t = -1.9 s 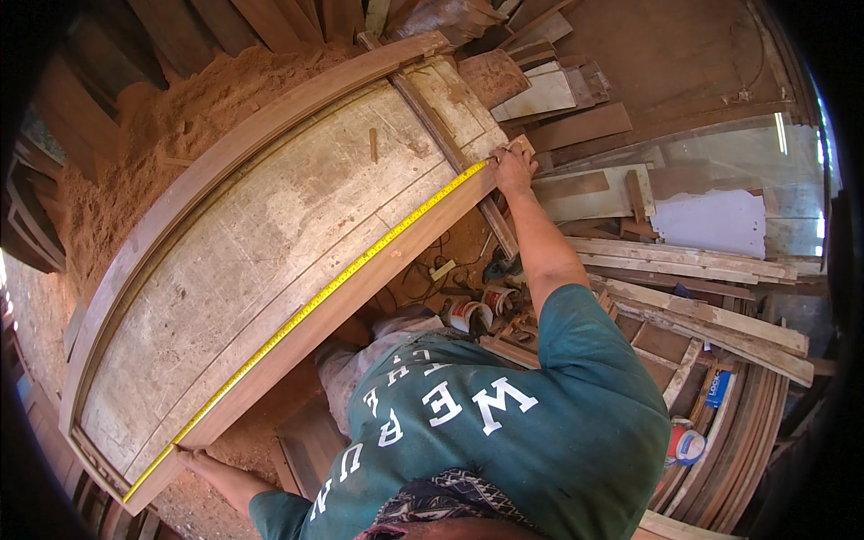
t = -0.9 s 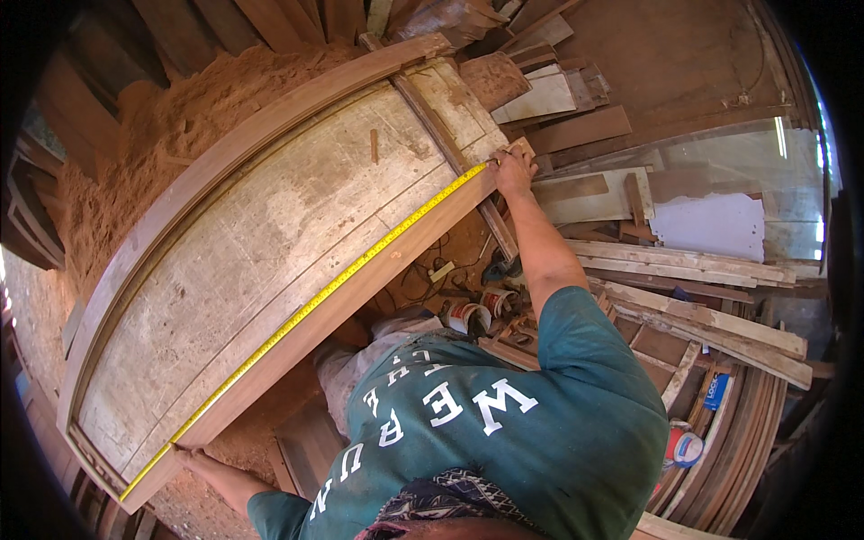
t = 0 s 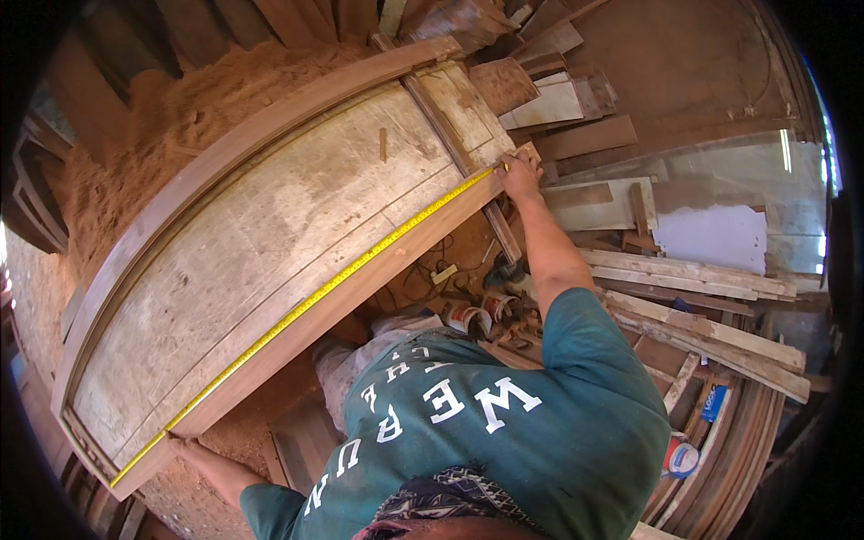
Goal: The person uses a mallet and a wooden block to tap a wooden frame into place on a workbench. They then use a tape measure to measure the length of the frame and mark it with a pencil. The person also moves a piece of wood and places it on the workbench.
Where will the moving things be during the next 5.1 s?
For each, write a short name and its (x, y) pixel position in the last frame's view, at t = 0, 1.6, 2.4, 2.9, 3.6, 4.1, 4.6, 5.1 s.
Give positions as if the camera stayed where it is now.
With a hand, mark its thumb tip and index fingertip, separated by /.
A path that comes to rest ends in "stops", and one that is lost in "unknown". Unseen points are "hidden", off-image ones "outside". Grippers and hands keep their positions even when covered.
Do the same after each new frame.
yellow and black tape measure: (502, 165) (312, 349) (323, 358) (319, 357) (327, 352) (351, 324) (347, 323) (340, 329)
black marking pencil: hidden hidden (455, 213) (458, 206) (470, 197) (697, 213) hidden hidden
left hand: (157, 429)/(165, 419) (321, 339)/(312, 334) (332, 346)/(320, 341) (330, 347)/(319, 345) (311, 337)/(315, 329) (331, 309)/(337, 308) (322, 317)/(326, 313) (313, 332)/(324, 329)
right hand: (499, 172)/(500, 157) (748, 265)/(738, 231) (434, 218)/(432, 215) (437, 212)/(435, 211) (448, 203)/(448, 204) (647, 180)/(601, 178) unknown

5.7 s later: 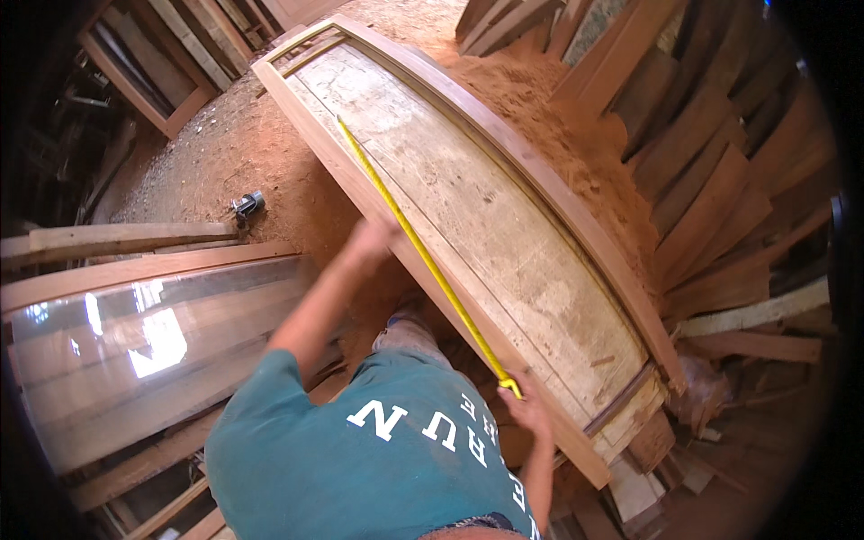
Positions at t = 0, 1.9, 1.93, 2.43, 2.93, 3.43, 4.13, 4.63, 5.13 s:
yellow and black tape measure: (512, 386) (483, 320) (483, 320) (479, 314) (479, 314) (479, 314) (478, 315) (477, 323) (536, 397)
left hand: (396, 218)/(401, 221) (352, 159)/(347, 163) (352, 159)/(347, 163) (348, 156)/(344, 161) (348, 156)/(325, 163) (350, 156)/(315, 165) (348, 158)/(319, 167) (337, 158)/(321, 163) (328, 145)/(321, 153)
right hand: (501, 392)/(508, 374) (477, 324)/(484, 310) (477, 324)/(484, 310) (473, 319)/(481, 303) (472, 319)/(480, 302) (476, 322)/(483, 307) (472, 321)/(480, 302) (460, 318)/(471, 300) (533, 401)/(548, 389)

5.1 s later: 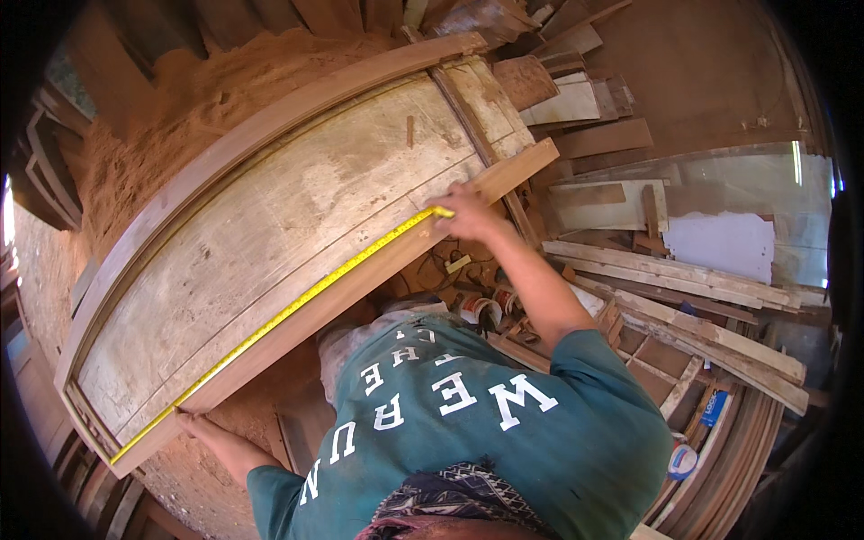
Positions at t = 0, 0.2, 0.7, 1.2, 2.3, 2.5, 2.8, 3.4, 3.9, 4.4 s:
yellow and black tape measure: (444, 212) (517, 172) (533, 152) (534, 156) (534, 159) (535, 160) (533, 159) (429, 228) (310, 319) (276, 270)
left hand: (170, 393)/(178, 397) (167, 389)/(175, 397) (166, 394)/(174, 395) (166, 392)/(174, 392) (167, 394)/(174, 392) (164, 390)/(172, 388) (167, 392)/(174, 390) (170, 395)/(177, 386) (209, 427)/(223, 421) (230, 415)/(241, 409)
right hand: (446, 225)/(438, 203) (510, 184)/(509, 168) (529, 161)/(531, 153) (530, 163)/(532, 155) (528, 163)/(532, 154) (529, 164)/(534, 156) (527, 162)/(531, 152) (426, 246)/(406, 228) (318, 331)/(296, 312) (281, 279)/(264, 247)

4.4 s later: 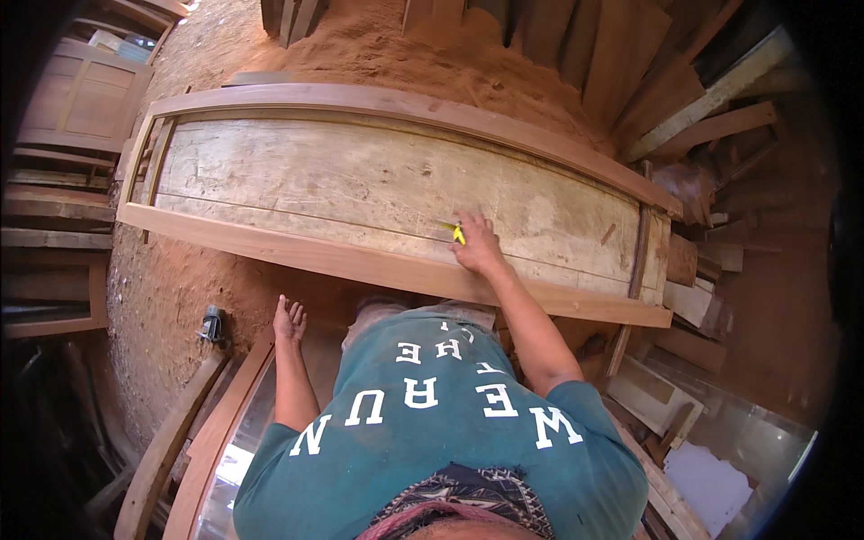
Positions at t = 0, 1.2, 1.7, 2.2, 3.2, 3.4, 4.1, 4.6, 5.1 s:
yellow and black tape measure: (459, 235) (504, 231) stops
long wooden door frame: (398, 189) (398, 189) (398, 189) (310, 169) (225, 114) (146, 129) (51, 301) (44, 329) (53, 373)
left hand: (279, 293)/(286, 297) (228, 236)/(226, 234) (240, 112)/(238, 108) (338, 74)/(329, 82) (197, 14)/(181, 49) (66, 70)/(81, 88) (31, 358)/(38, 340) (65, 399)/(67, 384) (132, 434)/(133, 435)
right hand: (454, 244)/(462, 212) (439, 301)/(442, 301) (420, 279)/(420, 282) (467, 291)/(457, 283) (465, 214)/(467, 200) (414, 129)/(432, 117) (55, 104)/(73, 69) unknown

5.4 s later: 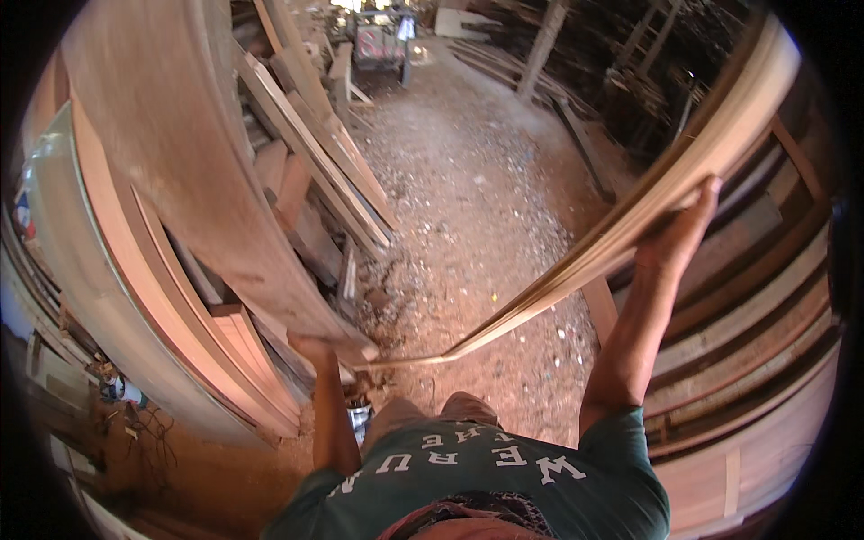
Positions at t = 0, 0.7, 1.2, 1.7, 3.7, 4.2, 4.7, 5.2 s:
long wooden door frame: (425, 216) (261, 96) (231, 117) (207, 137) (295, 255) (295, 255) hidden hidden
left hand: (289, 327)/(293, 311) (299, 360)/(297, 360) (281, 346)/(281, 350) (267, 352)/(270, 344) unknown
right hand: (713, 180)/(682, 165) (401, 74)/(382, 85) (342, 78)/(334, 92) (306, 83)/(300, 95) (375, 432)/(372, 427) (383, 421)/(382, 420) (257, 467)/(259, 462) outside

